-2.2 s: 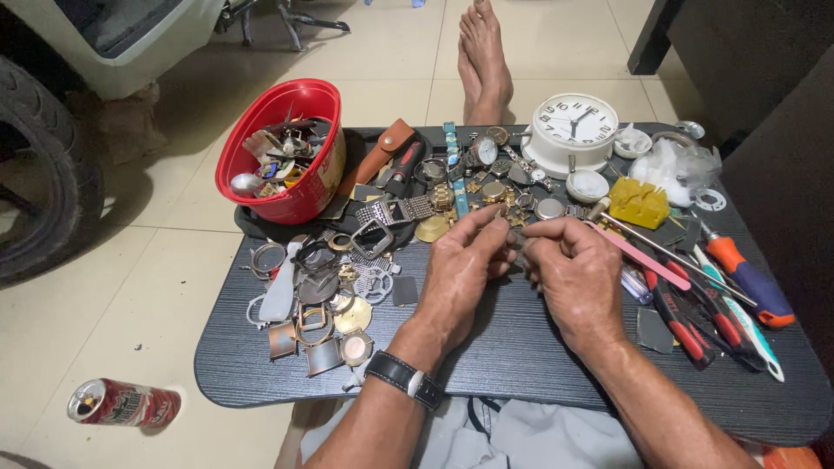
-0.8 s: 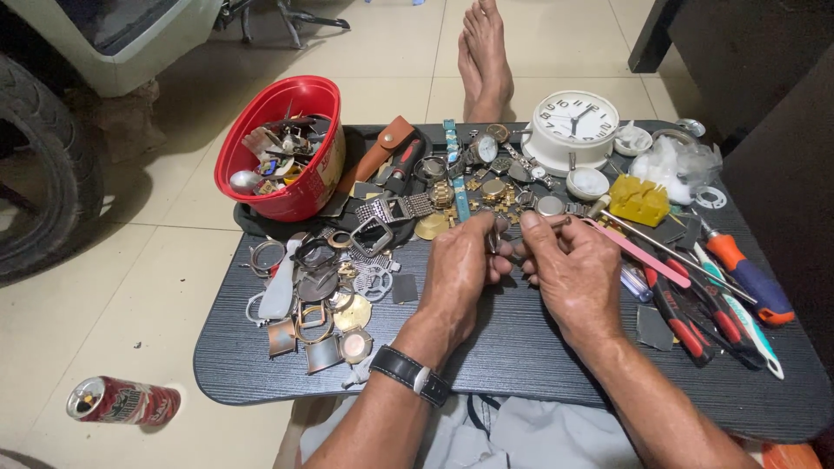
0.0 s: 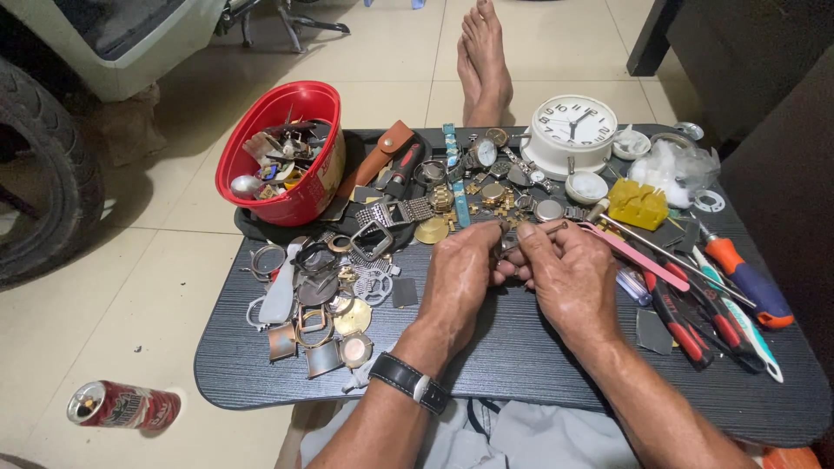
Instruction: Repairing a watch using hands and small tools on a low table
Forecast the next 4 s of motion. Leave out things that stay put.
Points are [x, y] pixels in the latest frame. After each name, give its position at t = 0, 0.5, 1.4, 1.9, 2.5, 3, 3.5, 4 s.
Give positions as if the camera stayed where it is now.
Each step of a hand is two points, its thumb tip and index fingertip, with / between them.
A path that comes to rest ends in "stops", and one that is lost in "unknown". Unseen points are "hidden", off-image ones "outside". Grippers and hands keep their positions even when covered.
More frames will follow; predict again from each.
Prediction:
left hand: [498, 229]/[511, 228] [500, 230]/[511, 226] [495, 233]/[511, 217] [496, 237]/[513, 221] [490, 241]/[503, 215] [495, 246]/[511, 218] stops

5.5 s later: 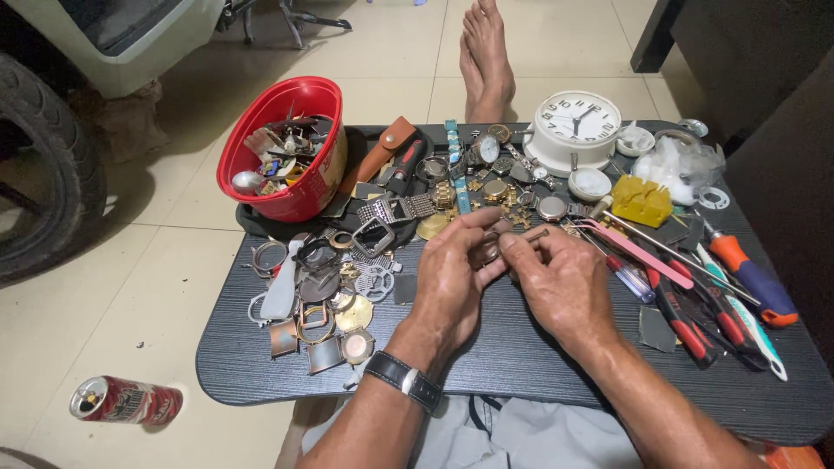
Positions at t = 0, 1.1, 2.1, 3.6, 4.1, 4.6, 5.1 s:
small metal watch case: [487, 244] [481, 246] [475, 248] [491, 241] [497, 240] [508, 232] [513, 225]
thin metal screwdriver: [530, 238] [528, 244] [531, 245] [534, 241] [551, 234] [560, 228] [567, 226]
left hand: [480, 233]/[498, 208] [472, 219]/[490, 201] [464, 219]/[486, 201] [478, 236]/[489, 210] [511, 273]/[497, 208] [524, 242]/[500, 214] [520, 231]/[511, 210]
right hand: [508, 241]/[509, 259] [501, 246]/[502, 256] [504, 245]/[506, 255] [506, 239]/[508, 248] [522, 224]/[524, 234] [532, 221]/[535, 234] [543, 217]/[544, 229]

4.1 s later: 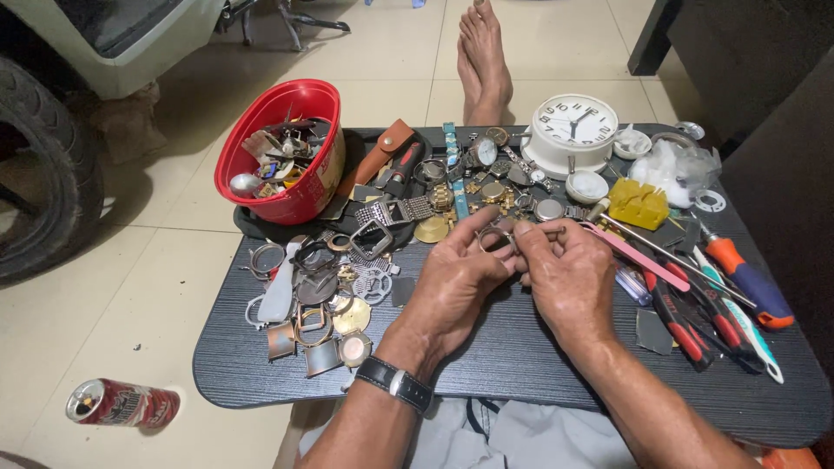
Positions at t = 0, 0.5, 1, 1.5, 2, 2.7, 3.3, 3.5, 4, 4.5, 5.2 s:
small metal watch case: [495, 241] [506, 232] [511, 225] [498, 239] [498, 234] [498, 236] [504, 235] [503, 232] [505, 236] [506, 234] [512, 233]
thin metal screwdriver: [549, 234] [558, 229] [564, 227] [557, 232] [545, 243] [546, 247] [549, 244] [549, 243] [551, 243] stops
left hand: [509, 274]/[495, 209] [522, 243]/[499, 215] [518, 231]/[509, 211] [487, 217]/[510, 223] [476, 218]/[499, 223] [476, 222]/[497, 222] [486, 223]/[505, 225] [484, 220]/[506, 221] [487, 221]/[509, 226] [484, 220]/[508, 228] [508, 225]/[504, 213]
right hand: [520, 224]/[522, 235] [530, 222]/[533, 234] [540, 217]/[542, 230] [530, 219]/[534, 230] [521, 237]/[523, 240] [519, 238]/[523, 244] [524, 237]/[524, 239] [527, 234]/[526, 237] [524, 231]/[524, 235] [523, 227]/[525, 238] [522, 230]/[526, 242]

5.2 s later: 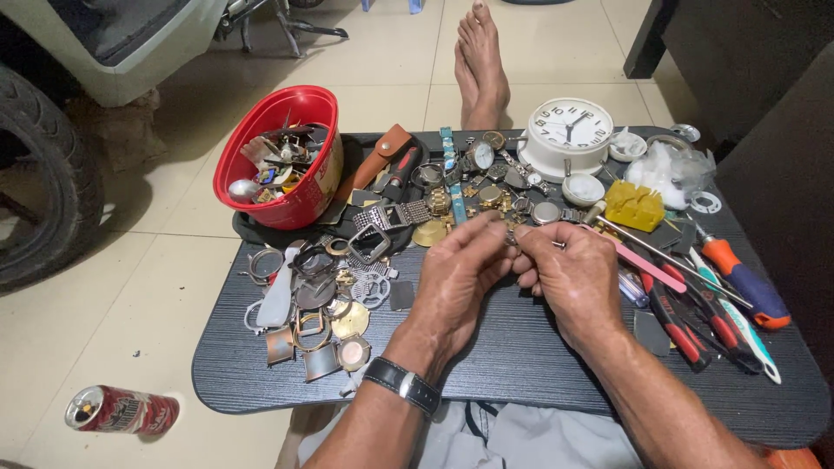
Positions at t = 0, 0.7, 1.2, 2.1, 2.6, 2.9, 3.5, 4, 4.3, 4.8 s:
small metal watch case: [508, 236] [497, 231] [490, 227] [497, 228] [496, 228] [498, 225] [497, 227] [501, 229] stops
left hand: [503, 228]/[500, 216] [515, 236]/[500, 222] [500, 232]/[497, 223] [511, 234]/[508, 224] [513, 234]/[503, 224] [509, 233]/[509, 228] [507, 233]/[510, 228] [506, 234]/[511, 232] [489, 224]/[498, 222] [482, 218]/[501, 222]

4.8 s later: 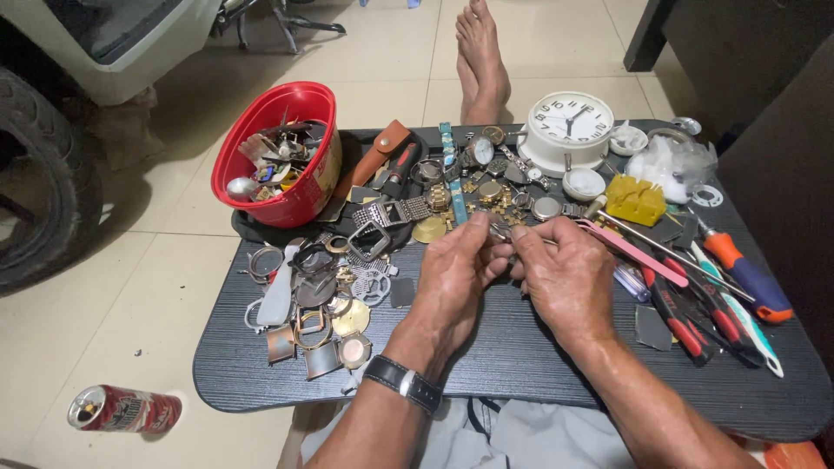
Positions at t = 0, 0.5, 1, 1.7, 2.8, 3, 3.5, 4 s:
left hand: [480, 215]/[499, 219] [485, 217]/[504, 224] [490, 218]/[510, 233] [483, 212]/[508, 231] [481, 217]/[506, 235] [481, 219]/[507, 230] [482, 217]/[505, 232] [487, 214]/[505, 214]

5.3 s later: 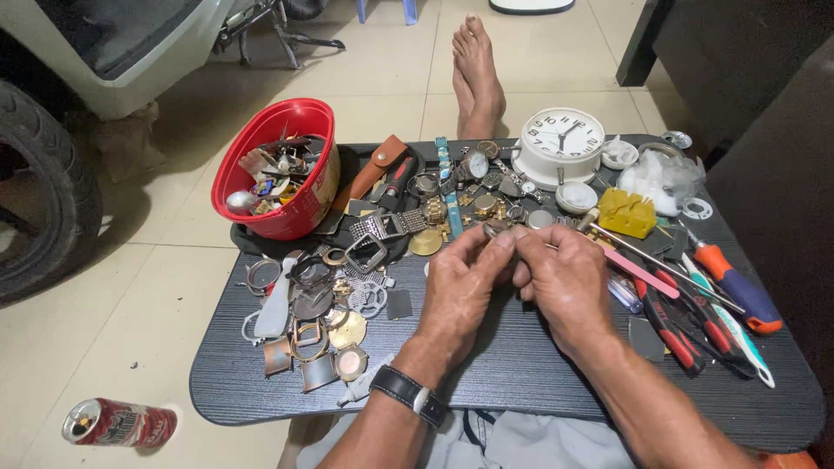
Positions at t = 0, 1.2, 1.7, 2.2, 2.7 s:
left hand: [514, 238]/[506, 227] [504, 238]/[512, 232] [498, 235]/[493, 221] stops

